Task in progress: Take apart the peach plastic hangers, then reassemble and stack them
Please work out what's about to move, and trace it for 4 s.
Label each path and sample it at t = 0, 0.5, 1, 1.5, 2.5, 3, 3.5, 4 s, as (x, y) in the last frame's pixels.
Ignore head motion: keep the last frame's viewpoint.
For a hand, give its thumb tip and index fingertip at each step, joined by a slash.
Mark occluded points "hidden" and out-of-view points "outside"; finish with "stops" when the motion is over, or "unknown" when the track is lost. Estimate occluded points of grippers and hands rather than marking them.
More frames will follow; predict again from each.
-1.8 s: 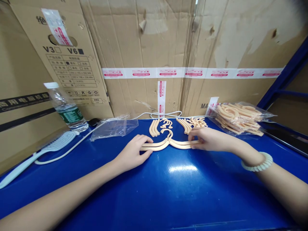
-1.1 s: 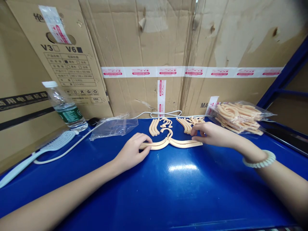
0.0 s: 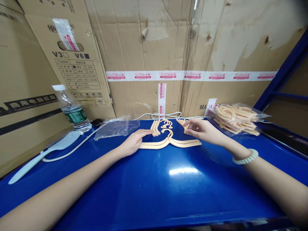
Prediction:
peach plastic hanger hook: (164, 126) (164, 126) (164, 126) (164, 125) (179, 130) (173, 138) (176, 136) (178, 136)
peach plastic hanger arm: (152, 127) (152, 127) (152, 127) (148, 128) (145, 129) (153, 128) (158, 142) (154, 146)
left hand: (142, 136)/(155, 133) (144, 135)/(154, 131) (145, 135)/(155, 134) (143, 133)/(152, 137) (146, 136)/(148, 140) (151, 134)/(153, 136) (163, 149)/(160, 138) (162, 149)/(157, 149)
right hand: (185, 131)/(184, 129) (190, 124)/(189, 122) (182, 124)/(180, 124) (162, 125)/(163, 124) (183, 120)/(182, 124) (178, 137)/(176, 138) (173, 147)/(175, 137) (173, 145)/(172, 146)

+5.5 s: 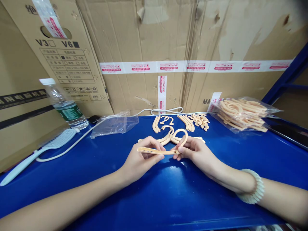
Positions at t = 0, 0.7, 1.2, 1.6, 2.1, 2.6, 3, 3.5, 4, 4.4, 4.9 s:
peach plastic hanger hook: (183, 137) (180, 142) (170, 143) (166, 138) (166, 138) (164, 138) (164, 137) (161, 140) (160, 148) (163, 144) (163, 144)
peach plastic hanger arm: (156, 151) (155, 148) (155, 145) (152, 142) (152, 142) (152, 141) (152, 141) (151, 141) (149, 143) (154, 141) (151, 141)
peach plastic hanger arm: (185, 122) (185, 122) (185, 122) (185, 122) (184, 121) (175, 128) (171, 128) (182, 136) (176, 140) stops
left hand: (165, 154)/(160, 152) (166, 154)/(161, 152) (170, 160)/(163, 146) (169, 156)/(160, 144) (168, 154)/(161, 143) (169, 155)/(160, 143) (169, 158)/(161, 143) (167, 159)/(161, 146) (168, 161)/(164, 155) (168, 162)/(163, 152) (168, 159)/(164, 153)
right hand: (173, 148)/(177, 148) (171, 156)/(175, 155) (167, 154)/(171, 160) (184, 129)/(184, 130) (186, 128)/(183, 130) (188, 124)/(185, 123) (181, 137)/(183, 131) (174, 150)/(173, 135) (172, 152)/(167, 137) (172, 152)/(166, 138) (171, 153)/(168, 147)

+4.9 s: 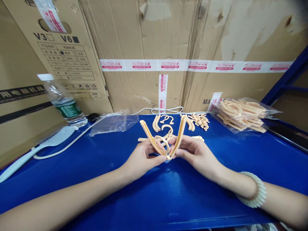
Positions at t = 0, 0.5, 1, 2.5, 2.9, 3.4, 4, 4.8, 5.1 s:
peach plastic hanger hook: (164, 142) (164, 139) (168, 135) (169, 134) (168, 131) stops
peach plastic hanger arm: (152, 140) (151, 139) (150, 138) (159, 153) (158, 148) (158, 147) (161, 145) stops
peach plastic hanger arm: (180, 137) (173, 136) (177, 135) (186, 149) (186, 145) stops
left hand: (169, 158)/(165, 151) (167, 157)/(160, 150) (168, 154)/(159, 147) (154, 153)/(148, 156) (154, 147)/(146, 150) (153, 147)/(151, 149) (155, 150)/(153, 153) stops
right hand: (172, 152)/(169, 146) (170, 155)/(170, 150) (170, 155)/(173, 146) (195, 149)/(197, 148) (194, 144)/(196, 143) (195, 136)/(201, 137) (195, 128)/(202, 131) (201, 117)/(207, 124) (201, 116)/(208, 124)

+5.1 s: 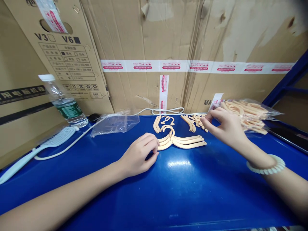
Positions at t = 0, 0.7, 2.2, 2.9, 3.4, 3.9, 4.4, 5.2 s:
peach plastic hanger arm: (162, 147) (161, 148) (160, 147) (160, 147) (158, 147) (153, 146) (153, 146) hidden
peach plastic hanger arm: (189, 146) (189, 146) (185, 146) (186, 146) (191, 146) (199, 146) stops
peach plastic hanger hook: (165, 119) (165, 119) (165, 119) (165, 119) (165, 119) (165, 119) (168, 116) (184, 136)
peach plastic hanger arm: (155, 124) (155, 124) (155, 124) (155, 124) (155, 124) (156, 124) (154, 121) (167, 143)
left hand: (157, 151)/(156, 157) (155, 149)/(159, 146) (153, 147)/(156, 149) (151, 148)/(157, 149) (148, 142)/(153, 143) (152, 130)/(160, 129) (152, 129)/(156, 133) (164, 141)/(168, 144)
right hand: (202, 118)/(209, 126) (195, 128)/(198, 133) (188, 147)/(182, 144) (191, 141)/(186, 139) (193, 137)/(189, 135) (174, 121)/(174, 120) (164, 116)/(164, 114) (184, 132)/(181, 132)

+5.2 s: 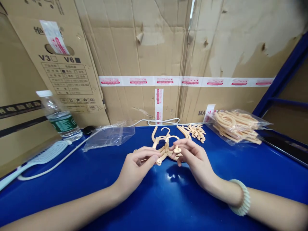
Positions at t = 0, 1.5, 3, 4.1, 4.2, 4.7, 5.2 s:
peach plastic hanger hook: (177, 150) (169, 145) (169, 148) (162, 144) stops
peach plastic hanger arm: (160, 158) (142, 165) (145, 158) (143, 151) stops
left hand: (158, 156)/(162, 158) (160, 162)/(156, 169) (163, 166)/(155, 165) (162, 162)/(156, 158) stops
right hand: (177, 146)/(174, 145) (166, 156)/(165, 157) (163, 161)/(166, 159) (186, 138)/(182, 138) (185, 141)/(182, 141) (187, 132)/(182, 134) (183, 141)/(179, 144)

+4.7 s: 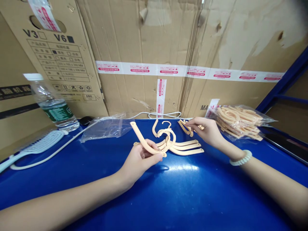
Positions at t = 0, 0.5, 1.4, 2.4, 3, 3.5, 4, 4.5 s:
peach plastic hanger hook: (166, 137) (165, 137) (165, 136) (154, 141) (152, 154) (156, 152) (158, 150) (159, 146)
peach plastic hanger arm: (145, 143) (143, 143) (138, 145) (142, 147) (140, 153) (143, 150) (144, 149) (145, 148)
peach plastic hanger arm: (184, 128) (182, 129) (174, 120) (183, 132) (176, 137) (177, 141) stops
left hand: (166, 156)/(157, 152) (165, 153)/(157, 150) (164, 153)/(154, 150) (167, 158)/(161, 155) (167, 165)/(163, 163) (168, 167)/(165, 165) (168, 165)/(165, 163) (167, 166)/(163, 162)
right hand: (190, 125)/(185, 128) (185, 135)/(180, 138) (187, 128)/(182, 128) (173, 148)/(170, 146) (170, 153)/(165, 147) (169, 158)/(163, 156) (169, 164)/(163, 156) (168, 166)/(163, 157)

